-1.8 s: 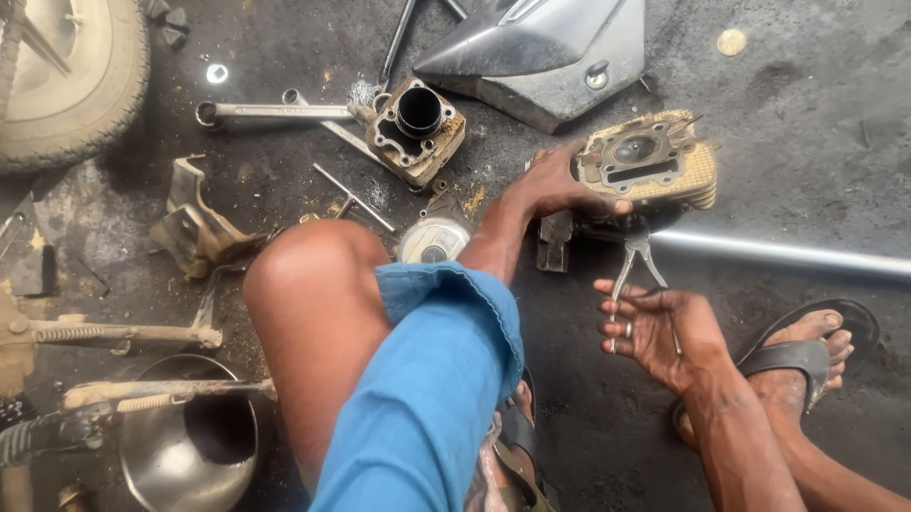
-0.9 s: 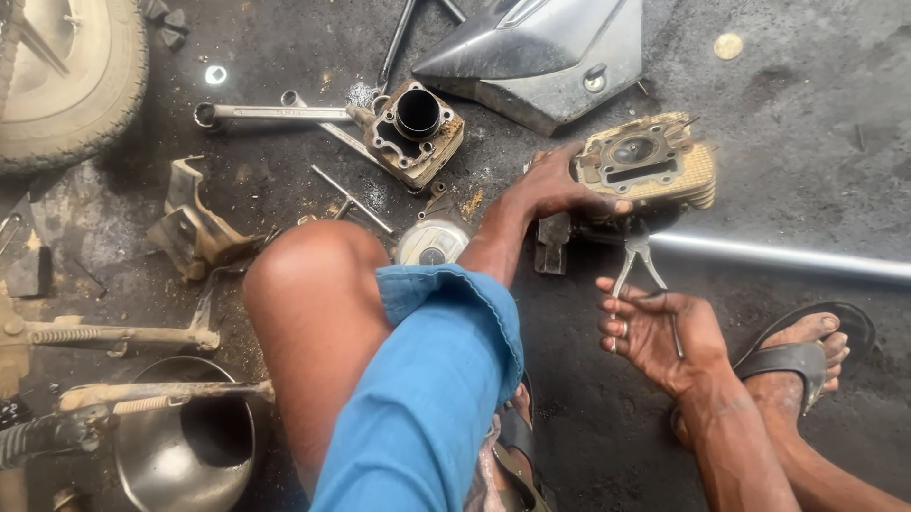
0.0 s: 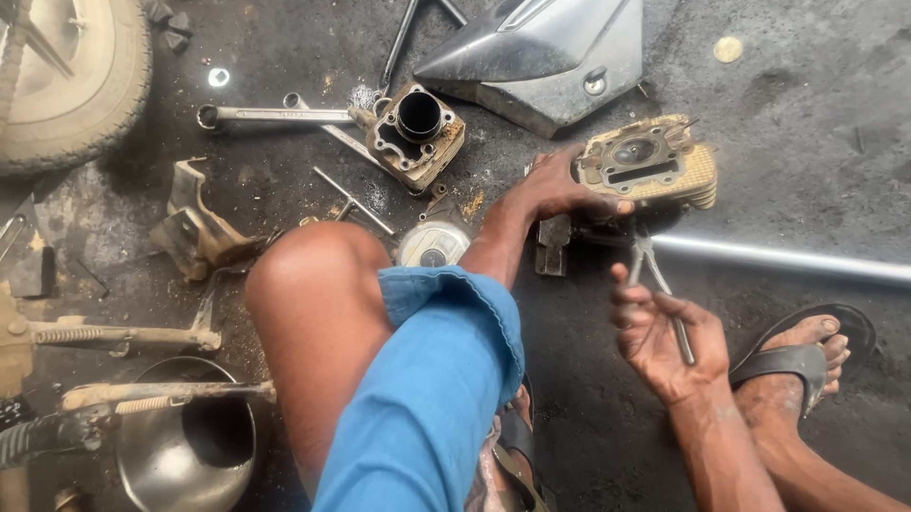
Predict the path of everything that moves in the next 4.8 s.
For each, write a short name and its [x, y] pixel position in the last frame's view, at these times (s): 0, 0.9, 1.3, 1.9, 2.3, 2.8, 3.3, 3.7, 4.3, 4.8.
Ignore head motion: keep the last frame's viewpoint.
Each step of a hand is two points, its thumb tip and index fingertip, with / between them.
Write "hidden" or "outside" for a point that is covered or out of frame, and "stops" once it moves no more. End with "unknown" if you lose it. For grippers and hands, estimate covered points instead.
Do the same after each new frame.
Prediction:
right hand: [658, 290]/[619, 270] [660, 296]/[619, 273] [633, 310]/[590, 289] [629, 305]/[601, 288] [659, 306]/[621, 283] [660, 301]/[626, 276] [666, 295]/[637, 274] [655, 301]/[630, 284] [645, 293]/[609, 279] [645, 302]/[610, 285]

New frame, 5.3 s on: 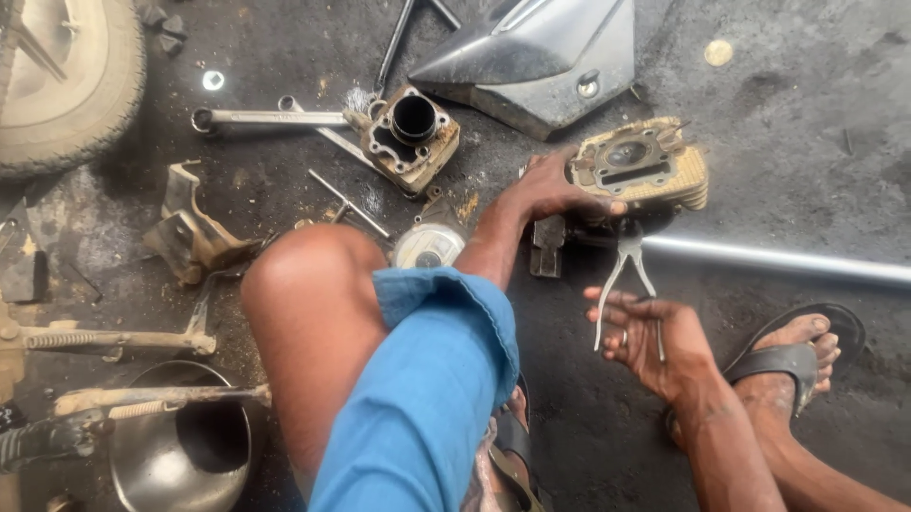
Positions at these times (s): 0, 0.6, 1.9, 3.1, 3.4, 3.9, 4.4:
metal pliers: [629, 262] [631, 263] [642, 258] [601, 330] stops
finned engine cylinder head: [638, 171] [644, 171] [645, 167] [658, 173] stops
left hand: [615, 213]/[586, 146] [615, 215]/[582, 148] [618, 210]/[584, 142] [635, 210]/[580, 147] stops
right hand: [636, 302]/[601, 292] [627, 315]/[596, 306] [652, 289]/[621, 270] [646, 223]/[656, 231] [659, 239]/[666, 243] [655, 228]/[677, 239] [655, 233]/[667, 240]

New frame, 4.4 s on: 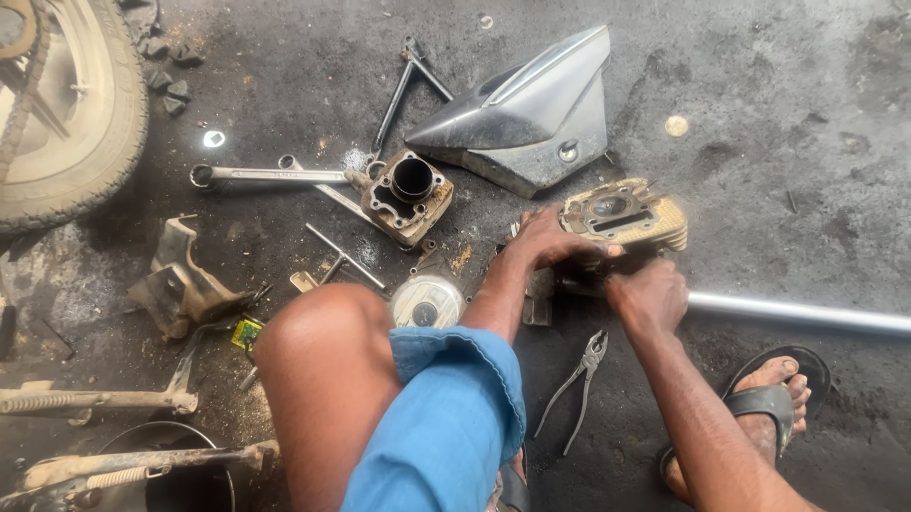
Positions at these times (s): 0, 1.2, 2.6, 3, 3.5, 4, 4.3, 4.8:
right hand: [624, 281]/[635, 288] [627, 284]/[636, 284] [626, 282]/[635, 287] [629, 281]/[636, 281] [627, 277]/[633, 278] [625, 276]/[629, 279] [622, 274]/[631, 283] [636, 298]/[631, 296]

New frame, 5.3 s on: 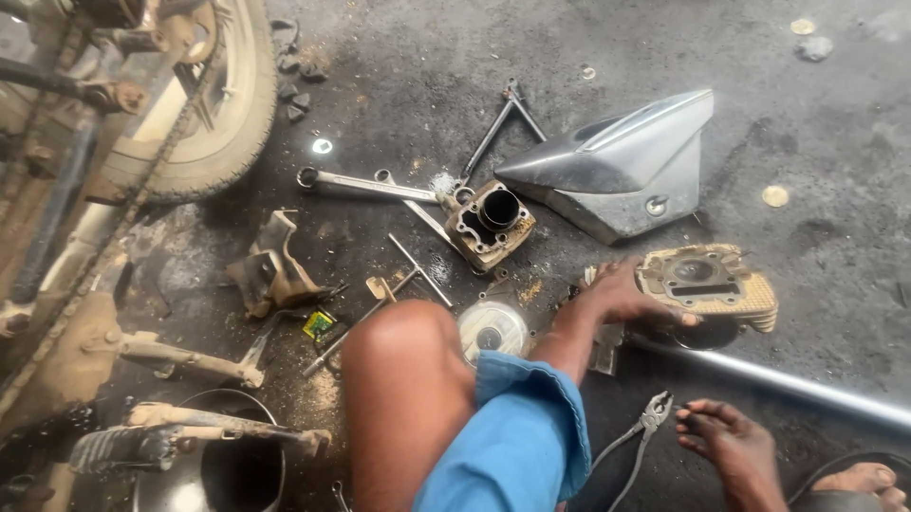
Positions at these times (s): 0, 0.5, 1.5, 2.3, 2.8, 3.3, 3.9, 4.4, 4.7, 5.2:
metal pliers: [643, 428] [643, 428] hidden hidden hidden hidden hidden [622, 431] [645, 448] [743, 390]
finned engine cylinder head: [705, 290] [705, 286] [695, 317] [695, 317] [695, 317] [695, 317] [695, 317] [695, 317] [695, 317] [706, 289]
purple patterned cardboard box: hidden hidden outside outside outside outside [351, 502] outside stops
left hand: [678, 323]/[636, 251] [713, 304]/[643, 256] [293, 481]/[331, 452] outside outside outside [328, 499]/[343, 492] [274, 435]/[281, 414] [728, 317]/[703, 310] [708, 319]/[695, 269]
right hand: [695, 414]/[692, 408] [652, 420]/[650, 415] unknown

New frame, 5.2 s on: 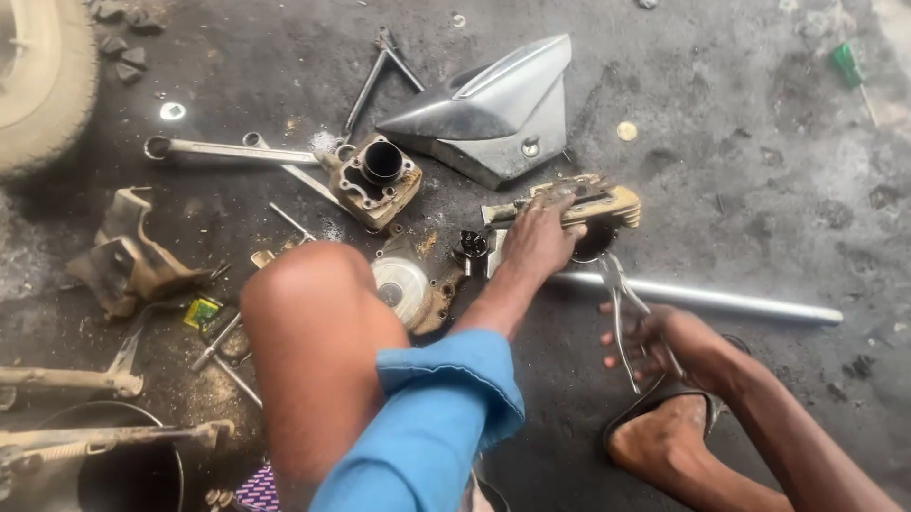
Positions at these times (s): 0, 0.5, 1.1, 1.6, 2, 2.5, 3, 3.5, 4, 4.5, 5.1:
right hand: [634, 337]/[609, 315] [645, 301]/[606, 299] [640, 290]/[616, 301] [647, 296]/[628, 299] [641, 300]/[622, 313] [637, 304]/[622, 320] [633, 303]/[618, 320] [629, 303]/[616, 317] [634, 305]/[600, 308] [627, 308]/[613, 317] [634, 313]/[601, 310]

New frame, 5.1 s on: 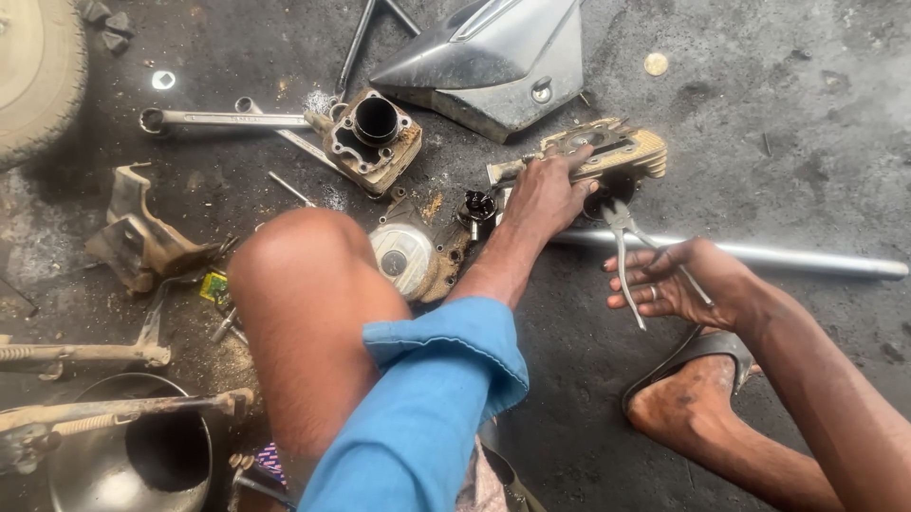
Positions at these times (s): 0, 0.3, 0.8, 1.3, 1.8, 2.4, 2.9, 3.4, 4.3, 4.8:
right hand: [650, 270]/[613, 266] [659, 261]/[625, 258] [653, 262]/[628, 263] [657, 256]/[631, 260] [654, 253]/[630, 255] [649, 258]/[627, 265] stops

